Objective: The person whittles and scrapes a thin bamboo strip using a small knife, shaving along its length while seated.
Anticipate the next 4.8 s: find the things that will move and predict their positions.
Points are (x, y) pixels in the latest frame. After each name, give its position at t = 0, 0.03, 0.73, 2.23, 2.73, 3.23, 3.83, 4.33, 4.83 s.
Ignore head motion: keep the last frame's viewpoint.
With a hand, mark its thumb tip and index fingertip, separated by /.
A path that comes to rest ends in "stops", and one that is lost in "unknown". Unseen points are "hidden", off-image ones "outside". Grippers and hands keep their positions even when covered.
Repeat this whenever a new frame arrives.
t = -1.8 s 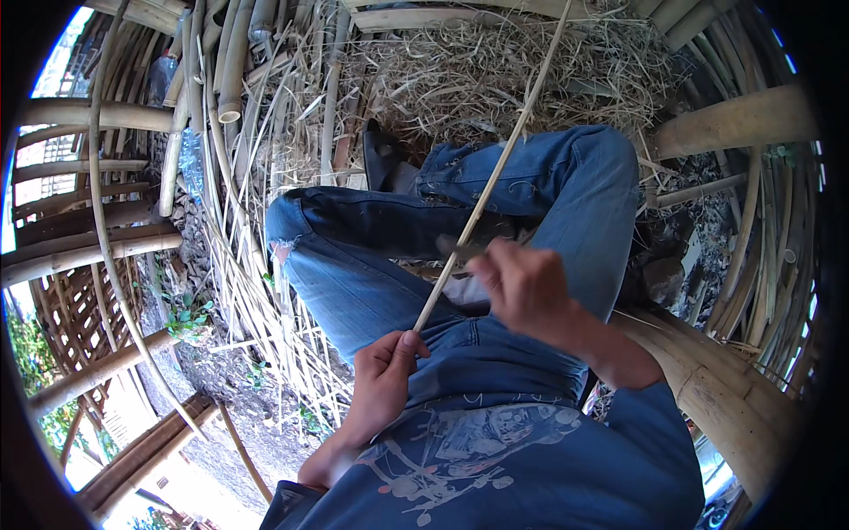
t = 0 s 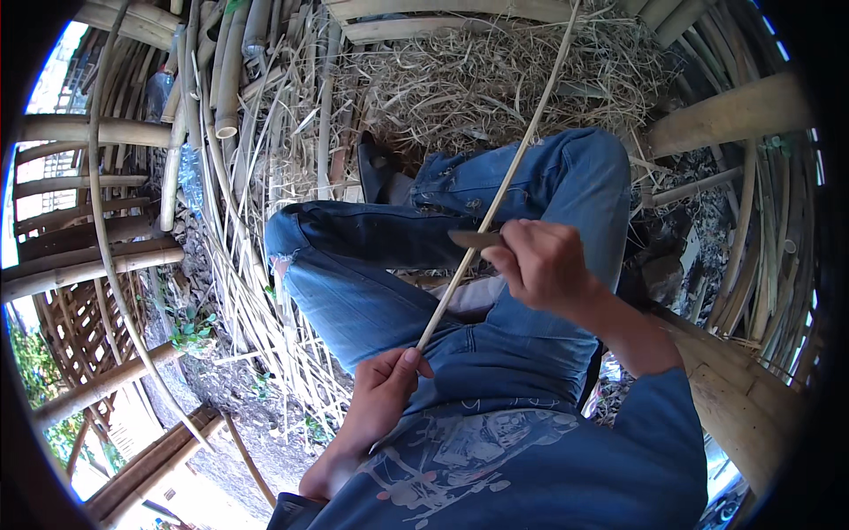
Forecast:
thin bamboo strip: (496, 199) (498, 198) (504, 208) (494, 217) (493, 211) (486, 209) (480, 209) (489, 214) (493, 215)
small knife with green handle: (488, 241) (490, 240) (546, 154) (529, 185) (559, 126) (541, 141) (541, 137) (558, 113) (581, 104)
left hand: (412, 350)/(429, 375) (411, 351)/(428, 375) (411, 362)/(427, 385) (399, 372)/(407, 379) (397, 366)/(400, 366) (391, 367)/(393, 366) (397, 370)/(405, 373) (396, 373)/(411, 386) (396, 372)/(409, 384)
right hand: (497, 226)/(522, 227) (496, 232)/(519, 229) (551, 165)/(564, 178) (541, 184)/(559, 197) (558, 143)/(573, 165) (552, 142)/(569, 160) (545, 143)/(560, 156) (555, 128)/(569, 147) (577, 105)/(590, 126)

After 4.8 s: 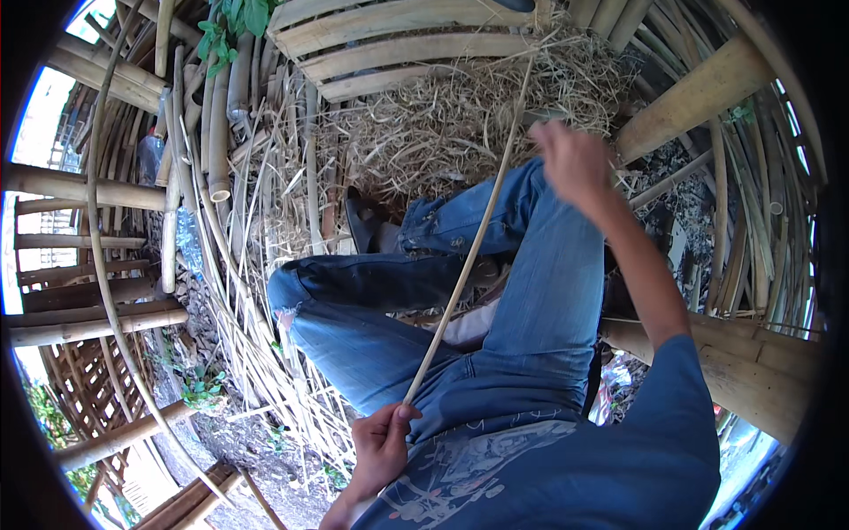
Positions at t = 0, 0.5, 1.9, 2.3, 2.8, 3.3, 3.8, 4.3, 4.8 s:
thin bamboo strip: (474, 249) (464, 224) (469, 226) (474, 224) (466, 235) (464, 236) (460, 242) (466, 244) (431, 214)
small knife with green handle: (539, 132) (486, 211) (442, 330) (442, 325) (455, 273) (459, 271) (471, 226) (494, 187) (490, 262)
left hand: (404, 403)/(418, 414) (403, 383)/(422, 399) (413, 375)/(427, 397) (414, 375)/(426, 394) (412, 383)/(424, 401) (408, 388)/(419, 404) (407, 393)/(418, 410) (404, 400)/(417, 417) (395, 365)/(417, 392)
right hand: (534, 134)/(551, 151) (485, 214)/(506, 222) (456, 314)/(459, 326) (453, 318)/(453, 327) (465, 275)/(468, 288) (472, 263)/(480, 277) (481, 225)/(494, 241) (502, 187)/(515, 201) (477, 231)/(473, 249)

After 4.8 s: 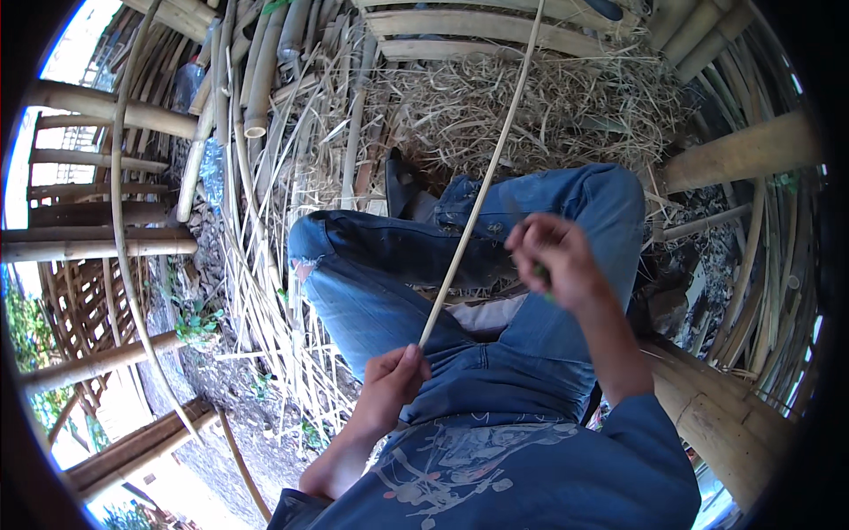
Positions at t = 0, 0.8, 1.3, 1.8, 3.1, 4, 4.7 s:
thin bamboo strip: (482, 195) (486, 192) (509, 195) (502, 217) (504, 187) (510, 195) (532, 223)
small knife with green handle: (533, 258) (454, 306) (498, 241) (533, 197) (457, 311) (462, 317) (551, 209)
left hand: (411, 342)/(426, 373) (435, 313)/(445, 353) (447, 328)/(452, 371) (430, 363)/(435, 398) (446, 305)/(465, 323) (449, 324)/(463, 325) (452, 364)/(453, 392)
right hand: (528, 224)/(519, 241) (449, 312)/(473, 307) (498, 253)/(517, 258) (529, 201)/(547, 209) (454, 319)/(478, 308) (460, 318)/(487, 312) (557, 208)/(560, 215)

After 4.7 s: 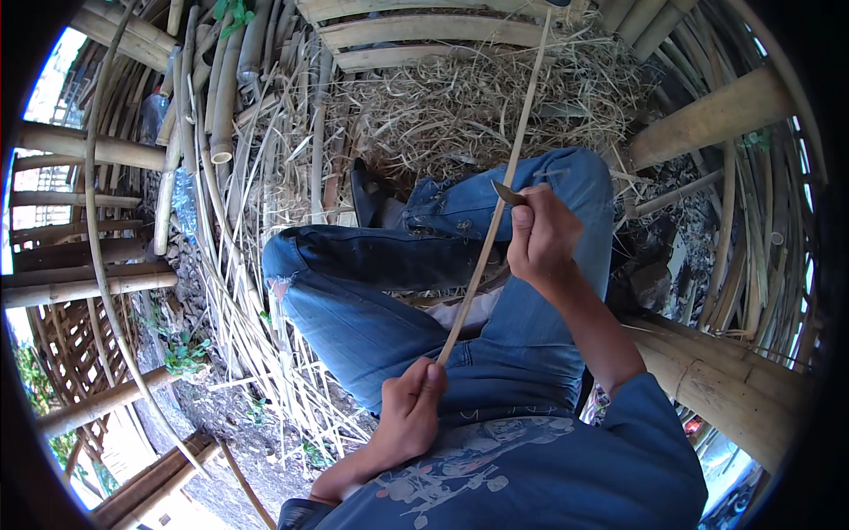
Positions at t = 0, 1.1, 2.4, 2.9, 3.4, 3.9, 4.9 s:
thin bamboo strip: (497, 215) (493, 188) (506, 218) (502, 223) (500, 233) (488, 231) (419, 239)
small knife with green handle: (515, 199) (457, 275) (454, 313) (460, 298) (478, 283) (490, 259) (638, 195)
left hand: (435, 364)/(441, 392) (434, 312)/(453, 315) (429, 337)/(436, 345) (427, 348)/(428, 355) (415, 372)/(417, 377) (413, 370)/(413, 375) (363, 380)/(374, 389)
right hand: (520, 197)/(524, 204) (463, 282)/(459, 292) (460, 313)/(454, 316) (469, 295)/(469, 309) (486, 286)/(488, 296) (496, 259)/(498, 269) (633, 139)/(626, 145)

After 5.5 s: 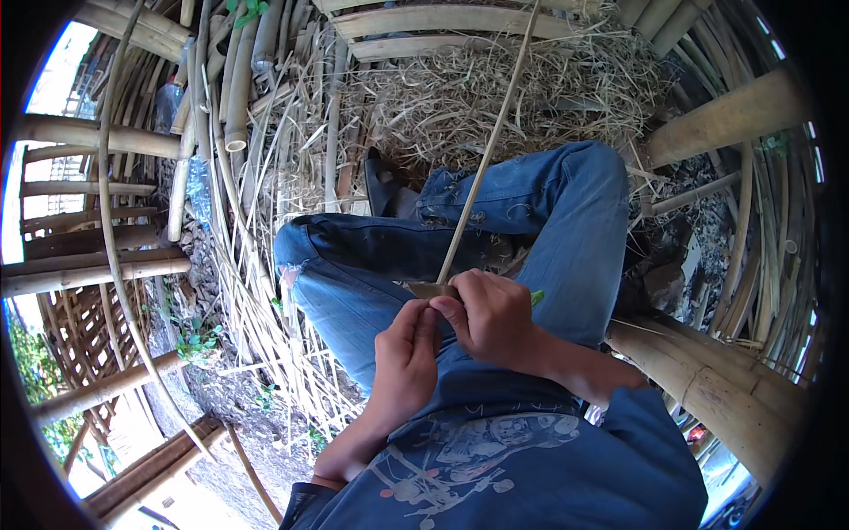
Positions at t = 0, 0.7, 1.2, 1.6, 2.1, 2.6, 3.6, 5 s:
thin bamboo strip: (479, 179) (485, 204) (492, 222) (482, 219) (472, 241) (443, 189) (486, 187) (493, 225)
small knife with green handle: (444, 291) (491, 213) (529, 148) (543, 130) (493, 212) (428, 309) (456, 292) (507, 198)
left hand: (432, 314)/(443, 316) (438, 351)/(443, 345) (436, 376)/(442, 368) (423, 375)/(429, 371) (402, 387)/(408, 390) (410, 315)/(428, 339) (433, 325)/(445, 357) (425, 367)/(430, 397)
right hand: (438, 300)/(462, 297) (488, 218)/(503, 229) (527, 151)/(537, 171) (528, 120)/(546, 134) (593, 89)/(603, 102) (425, 315)/(450, 306) (451, 300)/(474, 289) (517, 187)/(528, 194)

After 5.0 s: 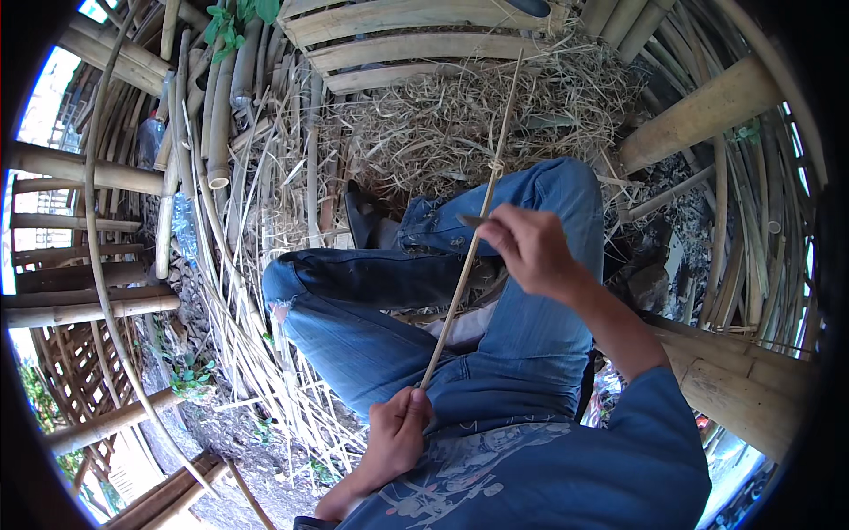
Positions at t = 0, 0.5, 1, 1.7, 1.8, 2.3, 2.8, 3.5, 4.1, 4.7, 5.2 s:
thin bamboo strip: (472, 249) (478, 247) (392, 207) (440, 210) (442, 210) (446, 211) (460, 209) (458, 207) (504, 225) stops
small knife with green handle: (483, 223) (563, 206) (630, 194) (440, 322) (442, 324) (455, 274) (438, 322) (455, 273) (445, 361) (445, 364) (451, 355)
left hand: (418, 390)/(426, 418) (408, 395)/(418, 420) (381, 327)/(405, 355) (418, 320)/(438, 330) (420, 324)/(438, 335) (422, 338)/(433, 358) (425, 347)/(435, 367) (422, 346)/(437, 367) (440, 359)/(448, 371) (442, 367)/(447, 384) (438, 360)/(441, 385)
right hand: (491, 211)/(503, 216) (564, 123)/(566, 134) (648, 178)/(619, 169) (430, 334)/(467, 320) (431, 331)/(471, 317) (446, 297)/(484, 295) (439, 315)/(479, 306) (454, 293)/(477, 290) (451, 360)/(466, 378) (451, 362)/(465, 379) (459, 349)/(468, 366)

